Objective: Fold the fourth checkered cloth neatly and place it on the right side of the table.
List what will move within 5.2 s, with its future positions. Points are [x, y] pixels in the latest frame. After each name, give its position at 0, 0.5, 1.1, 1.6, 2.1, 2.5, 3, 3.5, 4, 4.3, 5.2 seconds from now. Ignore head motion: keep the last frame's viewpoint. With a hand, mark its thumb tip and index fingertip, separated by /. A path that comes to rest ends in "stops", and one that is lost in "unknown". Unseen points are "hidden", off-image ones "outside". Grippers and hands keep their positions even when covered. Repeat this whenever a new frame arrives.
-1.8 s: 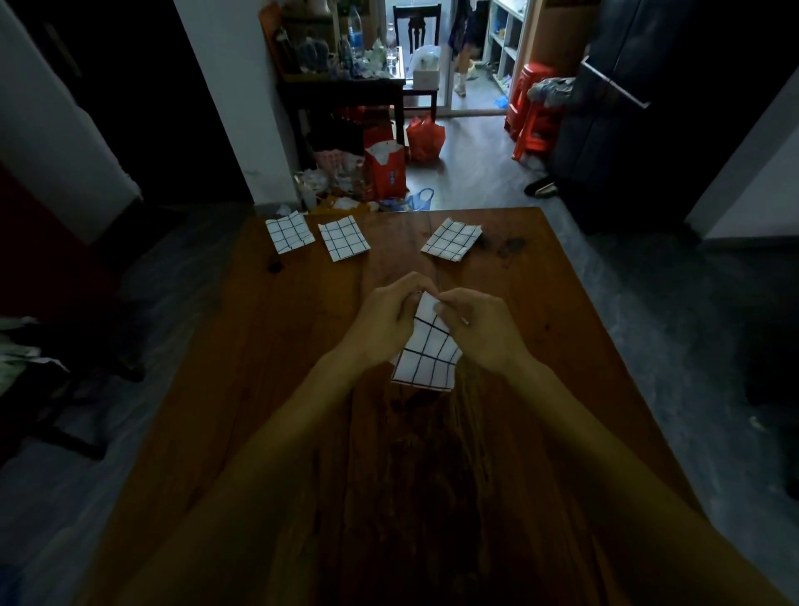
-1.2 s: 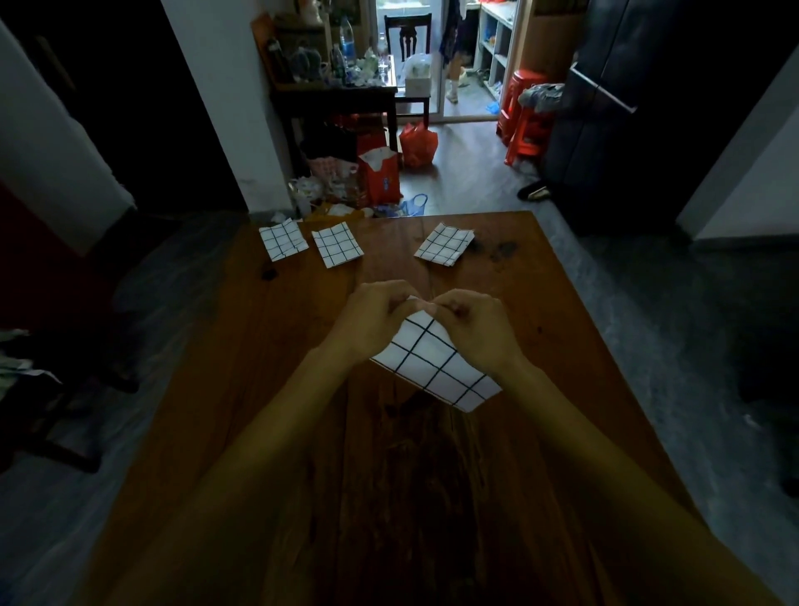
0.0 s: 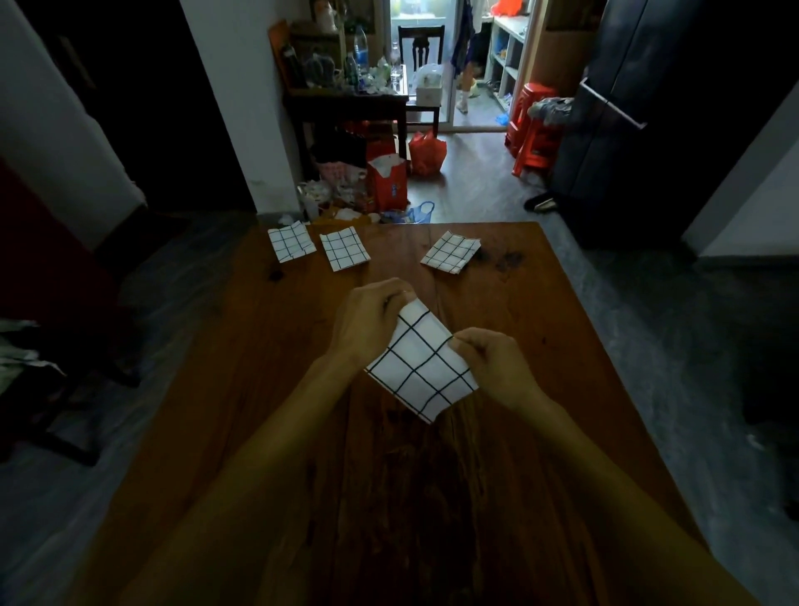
white checkered cloth: [421, 361] [425, 347] [429, 329] [431, 336] [427, 336] [423, 368] [342, 318] [401, 389] [277, 407] outside outside
left hand: [405, 289]/[415, 295] [427, 292]/[432, 300] [394, 299]/[391, 284] [393, 299]/[391, 275] [385, 296]/[379, 280] [427, 294]/[428, 306] [313, 243]/[320, 249] [397, 307]/[403, 310] [236, 404]/[234, 405] outside outside
right hand: [452, 340]/[447, 351] [432, 329]/[430, 332] [454, 301]/[447, 303] [468, 299]/[451, 301] [468, 304]/[448, 312] [424, 310]/[437, 338] [491, 351]/[494, 378] [414, 339]/[413, 347] [309, 360]/[297, 355] [13, 463]/[15, 440] outside

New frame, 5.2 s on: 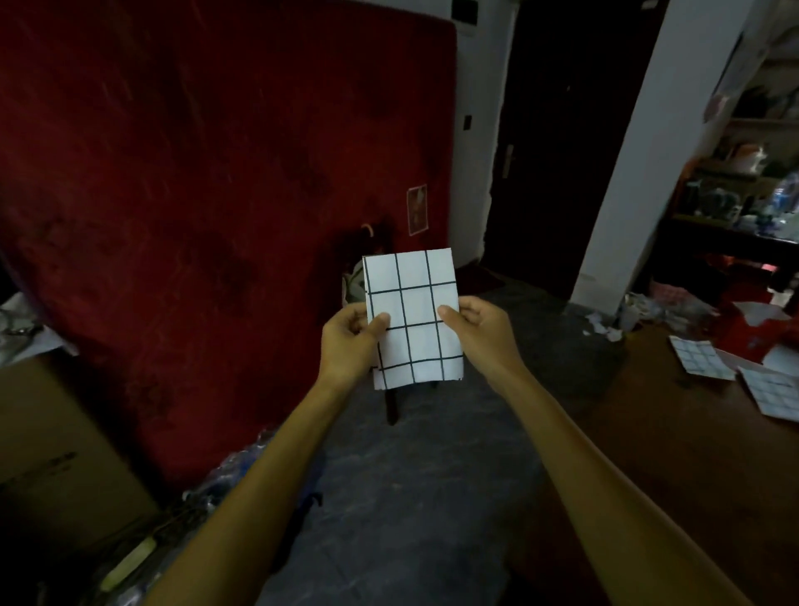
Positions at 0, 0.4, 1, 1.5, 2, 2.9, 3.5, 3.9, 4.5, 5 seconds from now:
white checkered cloth: [413, 317] [422, 226] [447, 146] [468, 118] [527, 127] [606, 135] [701, 159] [777, 169] outside outside
left hand: [384, 314]/[385, 312] [398, 210]/[399, 210] [422, 132]/[427, 131] [447, 107]/[448, 110] [507, 117]/[509, 123] [592, 124]/[593, 121] [691, 148]/[693, 146] [767, 157]/[773, 156] outside outside
right hand: [441, 307]/[440, 302] [444, 214]/[443, 210] [459, 136]/[458, 137] [474, 104]/[476, 117] [530, 113]/[534, 127] [611, 125]/[608, 129] [707, 153]/[708, 154] [786, 165]/[786, 165] outside outside

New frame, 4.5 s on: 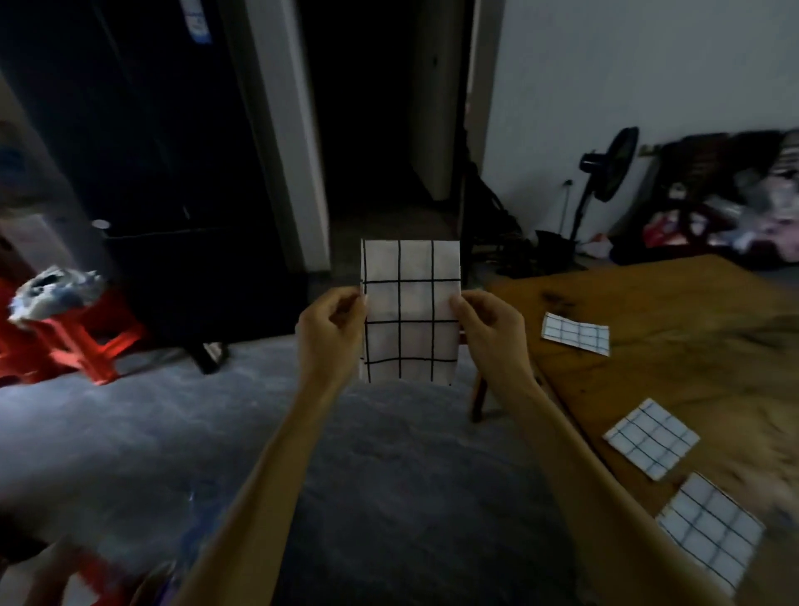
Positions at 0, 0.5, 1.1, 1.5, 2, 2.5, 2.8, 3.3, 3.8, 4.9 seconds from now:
white checkered cloth: [411, 311] [522, 285] [601, 330] [602, 361] [600, 379] stops
white checkered cloth: [576, 334] [576, 334] [576, 334] [576, 334] [576, 334] [576, 334] [578, 334] [567, 327] [561, 323] [560, 322]
left hand: [365, 298]/[368, 292] [492, 269]/[496, 265] [584, 308]/[585, 308] [594, 338]/[597, 339] [600, 354]/[605, 353] [602, 342]/[605, 342] [579, 320]/[583, 315] [566, 315]/[571, 313] [558, 314]/[560, 310] [650, 410]/[654, 405]
right hand: [455, 297]/[448, 298] [555, 284]/[552, 282] [630, 335]/[629, 335] [623, 363]/[633, 369] [621, 384]/[635, 392] [624, 376]/[634, 376] [589, 339]/[599, 341] [564, 324]/[585, 328] [564, 322]/[584, 325] [658, 433]/[684, 441]

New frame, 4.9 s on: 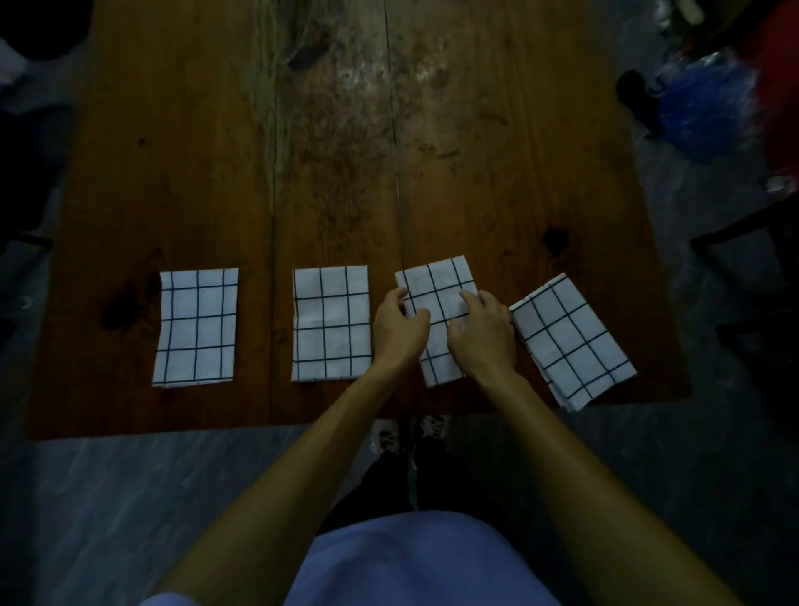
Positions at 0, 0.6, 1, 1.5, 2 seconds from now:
white checkered cloth: [573, 341] [573, 341] [563, 340] [547, 331] [557, 305]
left hand: [423, 308]/[407, 287] [431, 296]/[417, 274] [523, 318]/[507, 300] [565, 307]/[520, 284] [583, 273]/[541, 245]
right hand: [455, 316]/[467, 286] [468, 314]/[480, 284] [570, 306]/[572, 283] [585, 315]/[592, 283] [597, 298]/[605, 267]

